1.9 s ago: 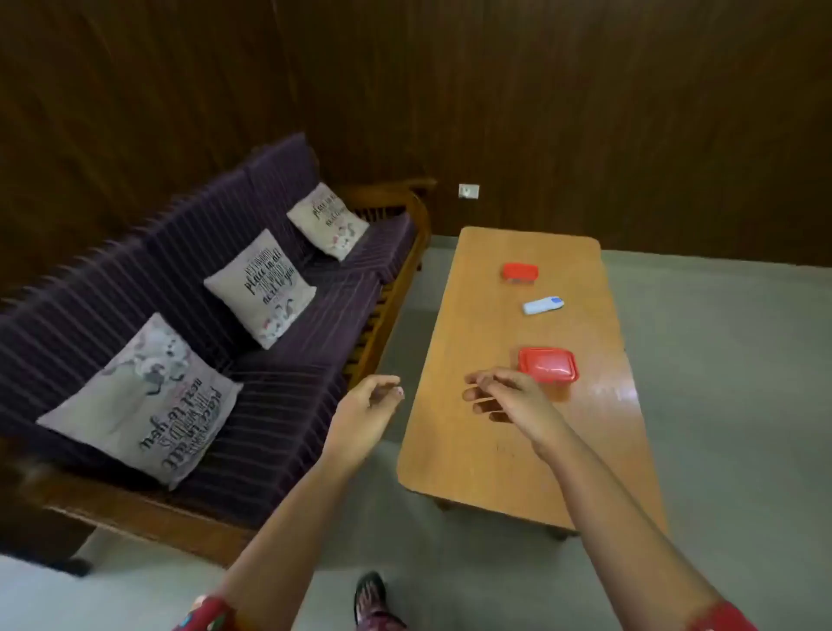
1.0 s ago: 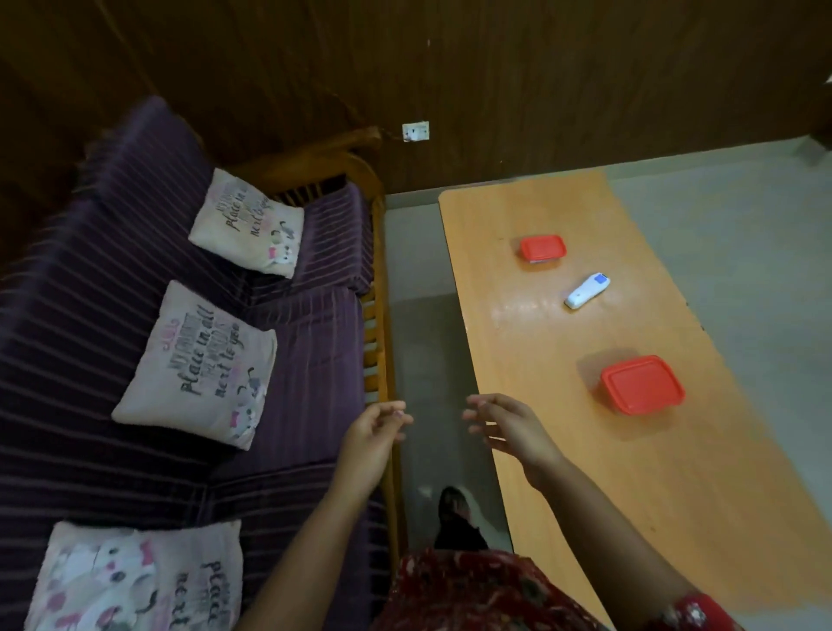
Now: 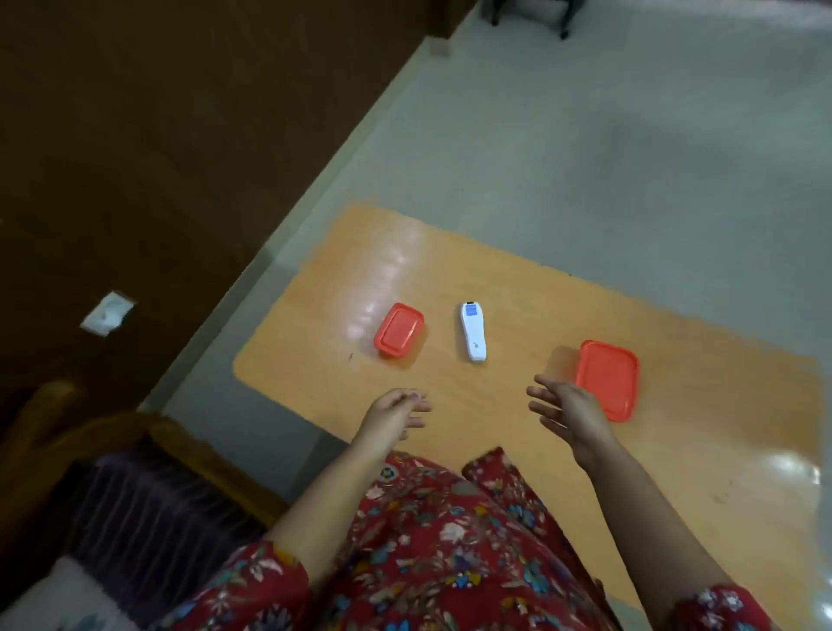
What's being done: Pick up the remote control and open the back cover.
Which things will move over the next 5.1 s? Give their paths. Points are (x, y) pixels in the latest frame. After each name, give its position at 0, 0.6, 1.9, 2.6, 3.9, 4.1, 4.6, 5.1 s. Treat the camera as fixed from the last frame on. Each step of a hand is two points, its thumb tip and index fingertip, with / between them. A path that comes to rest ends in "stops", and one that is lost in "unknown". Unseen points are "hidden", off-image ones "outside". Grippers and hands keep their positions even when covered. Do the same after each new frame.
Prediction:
white remote control: (473, 330) (473, 330) (473, 330) (471, 341) (470, 422) (456, 444) (426, 461) (422, 460)
left hand: (417, 392)/(428, 393) (434, 401)/(445, 401) (416, 415)/(425, 411) (424, 390)/(431, 387) (435, 412)/(437, 408) (420, 395)/(433, 401) (405, 395)/(425, 431) (397, 394)/(422, 428)
right hand: (549, 383)/(532, 379) (506, 419)/(497, 410) (465, 432)/(463, 423) (467, 360)/(486, 356) (469, 425)/(470, 412) (445, 432)/(444, 424) (411, 451)/(406, 449) (407, 447)/(406, 450)

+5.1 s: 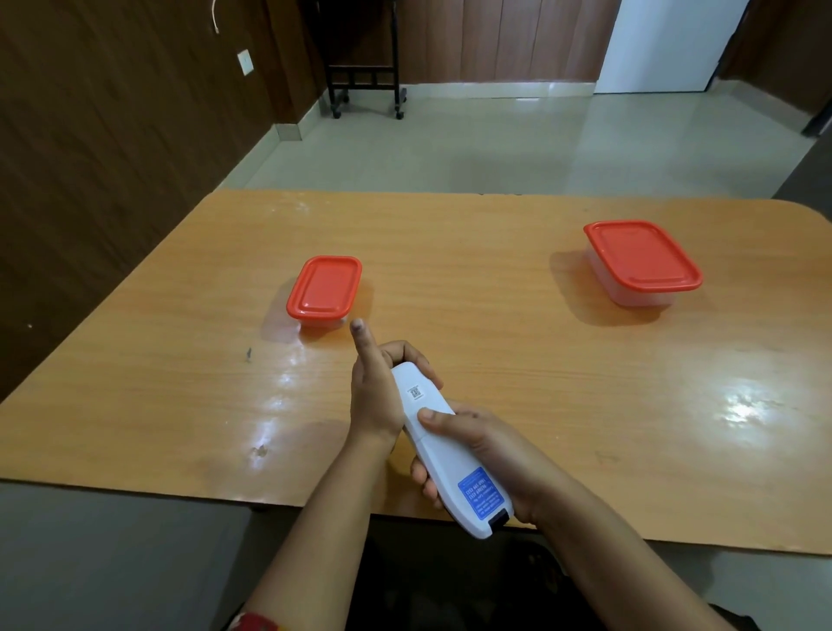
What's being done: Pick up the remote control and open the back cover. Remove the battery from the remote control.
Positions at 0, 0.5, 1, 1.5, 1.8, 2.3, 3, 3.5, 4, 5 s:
white remote control: (450, 449) (470, 413) (459, 371) (437, 357) (388, 348) (391, 346) (439, 343) (427, 344) (398, 348) (422, 354)
white battery cover: hidden (453, 357) (506, 366) (467, 377) (474, 370) (531, 345) (545, 342) stops
blue battery: hidden hidden hidden hidden (423, 356) (423, 356) (444, 366) (459, 374) (509, 348) (520, 344)
blue battery: hidden hidden hidden hidden (420, 361) (420, 361) (420, 361) (420, 361) (420, 361) (424, 389)
left hand: (359, 317)/(428, 380) (410, 319)/(446, 336) (425, 345)/(419, 346) (440, 348)/(435, 336) (394, 337)/(384, 326) (366, 329)/(391, 326) (428, 346)/(457, 346) (414, 340)/(440, 339) (377, 334)/(396, 330) (414, 333)/(433, 340)
right hand: (415, 415)/(412, 433) (460, 368)/(437, 381) (486, 370)/(500, 349) (448, 393)/(469, 367) (460, 382)/(480, 359) (521, 351)/(553, 334) (438, 370)/(440, 360) (435, 363)/(440, 342) (491, 345)/(500, 345) (429, 411)/(426, 372)

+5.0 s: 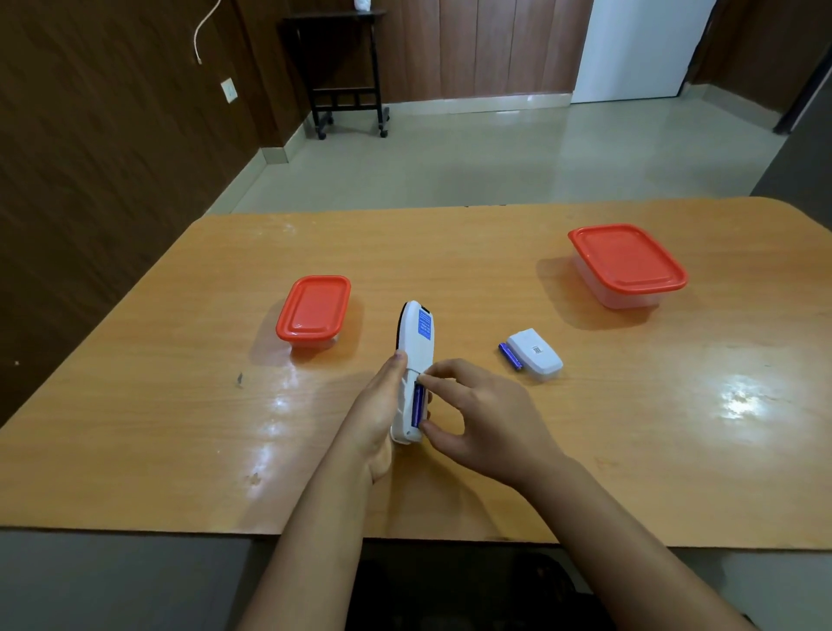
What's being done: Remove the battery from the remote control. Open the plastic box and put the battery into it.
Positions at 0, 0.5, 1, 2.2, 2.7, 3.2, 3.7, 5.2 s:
white remote control: (413, 370) (410, 378) (416, 388) (417, 371) (423, 356) (465, 351) stops
large clear plastic box: (621, 291) (621, 291) (621, 291) (621, 291) (621, 291) (621, 291) (616, 290) (641, 408)
large red lid: (627, 258) (627, 258) (627, 258) (627, 258) (627, 258) (627, 258) (629, 256) (666, 374)
blue battery: (417, 405) (407, 414) (414, 422) (502, 355) stops
left hand: (404, 349)/(424, 354) (404, 356)/(425, 366) (412, 364)/(435, 375) (412, 358)/(425, 350) (415, 355)/(431, 352) (420, 349)/(442, 345) (474, 348)/(494, 339) (621, 440)/(562, 364)
right hand: (424, 427)/(418, 387) (410, 439)/(412, 394) (409, 441)/(423, 375) (511, 362)/(517, 367) (432, 402)/(444, 377) (470, 372)/(496, 360) (650, 276)/(671, 295) (607, 412)/(610, 379)

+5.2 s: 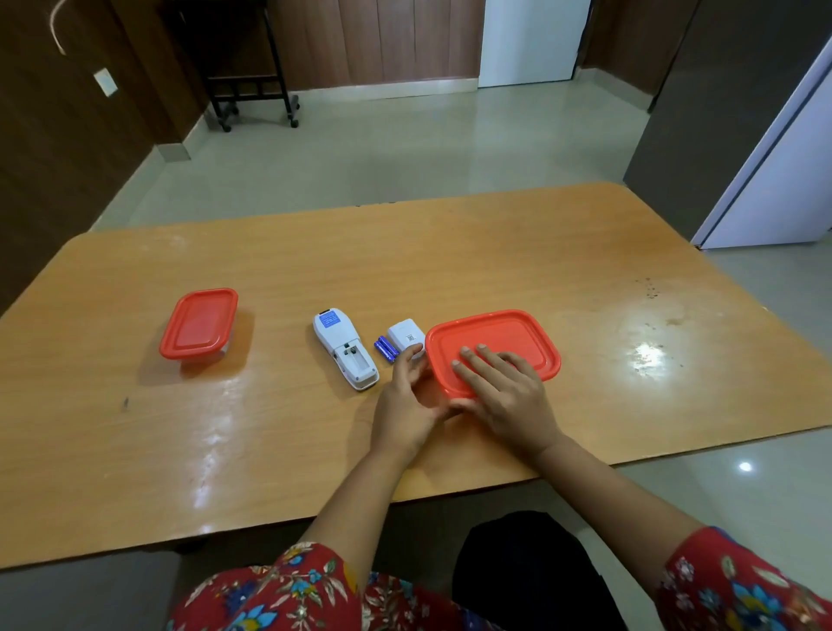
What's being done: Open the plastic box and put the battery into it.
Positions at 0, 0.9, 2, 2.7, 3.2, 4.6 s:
large clear plastic box: (489, 377) (492, 351) (499, 365) (487, 369) stops
large red lid: (494, 349) (514, 309) (595, 331) (581, 333) (581, 333) (574, 332)
blue battery: (389, 346) (389, 346) (389, 346) (389, 346) (378, 351) (505, 378)
blue battery: (383, 351) (383, 351) (383, 351) (383, 351) (375, 356) (445, 380)
left hand: (468, 407)/(425, 349) (492, 428)/(440, 332) (464, 403)/(440, 365) (327, 391)/(306, 365) (329, 391)/(314, 366) (433, 375)/(426, 355)
right hand: (453, 386)/(460, 357) (532, 309)/(524, 299) (622, 320)/(619, 320) (409, 341)/(402, 323) (384, 349)/(389, 341) (580, 323)/(599, 310)

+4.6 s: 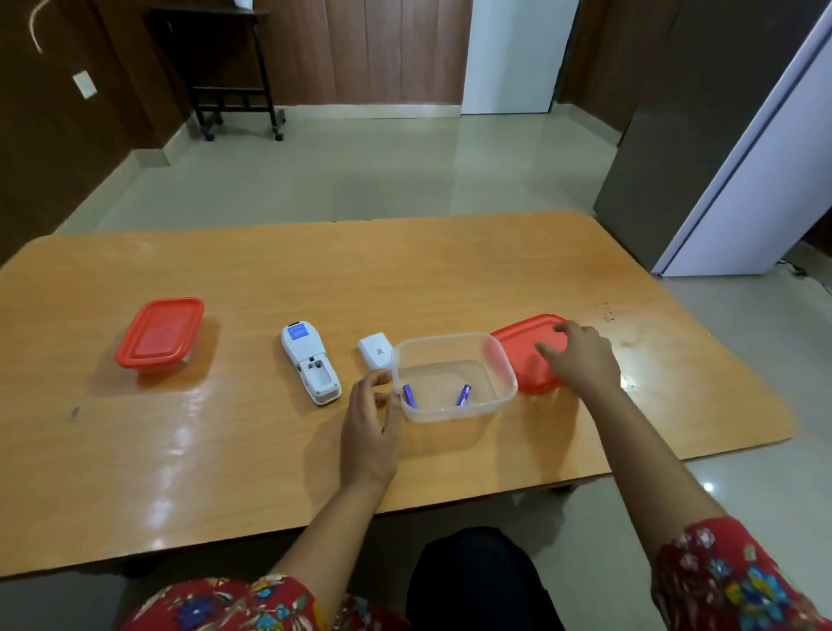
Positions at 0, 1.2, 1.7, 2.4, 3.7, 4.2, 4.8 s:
large clear plastic box: (452, 376) (452, 376) (442, 403) (451, 406) (560, 253) (557, 234) (555, 232)
large red lid: (533, 351) (457, 368) (442, 371) (448, 374) (559, 238) (558, 215) (557, 213)
left hand: (394, 390)/(389, 370) (373, 394)/(385, 377) (377, 366)/(387, 379) (387, 339)/(388, 366) (532, 251)/(520, 244) (538, 236)/(533, 223) (530, 240)/(524, 231)
right hand: (539, 343)/(557, 331) (445, 354)/(450, 333) (489, 349)/(497, 343) (491, 333)/(491, 366) (592, 255)/(587, 253) (589, 223)/(585, 223) (592, 231)/(593, 235)

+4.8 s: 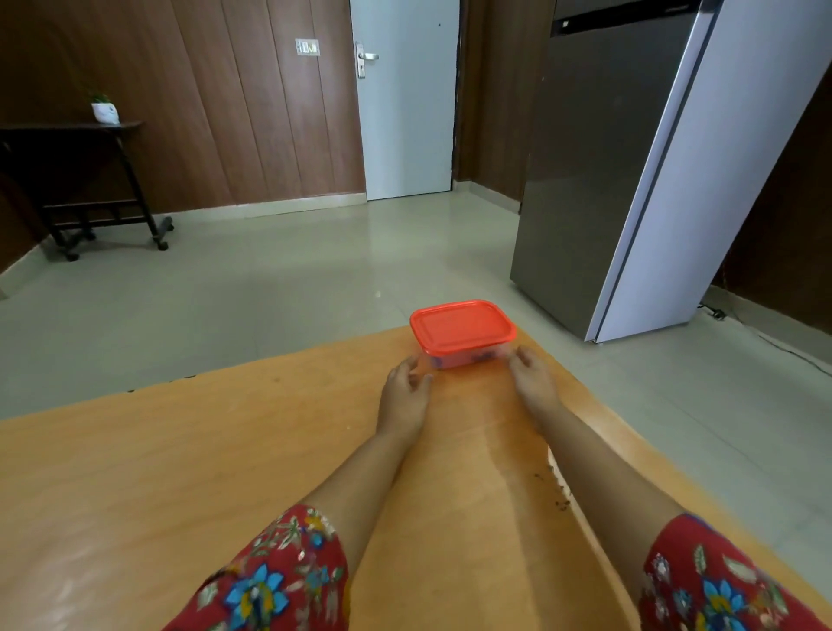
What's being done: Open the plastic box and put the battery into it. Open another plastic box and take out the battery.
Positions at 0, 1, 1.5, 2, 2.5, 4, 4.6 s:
right hand: (507, 351)/(510, 351) outside outside outside outside unknown

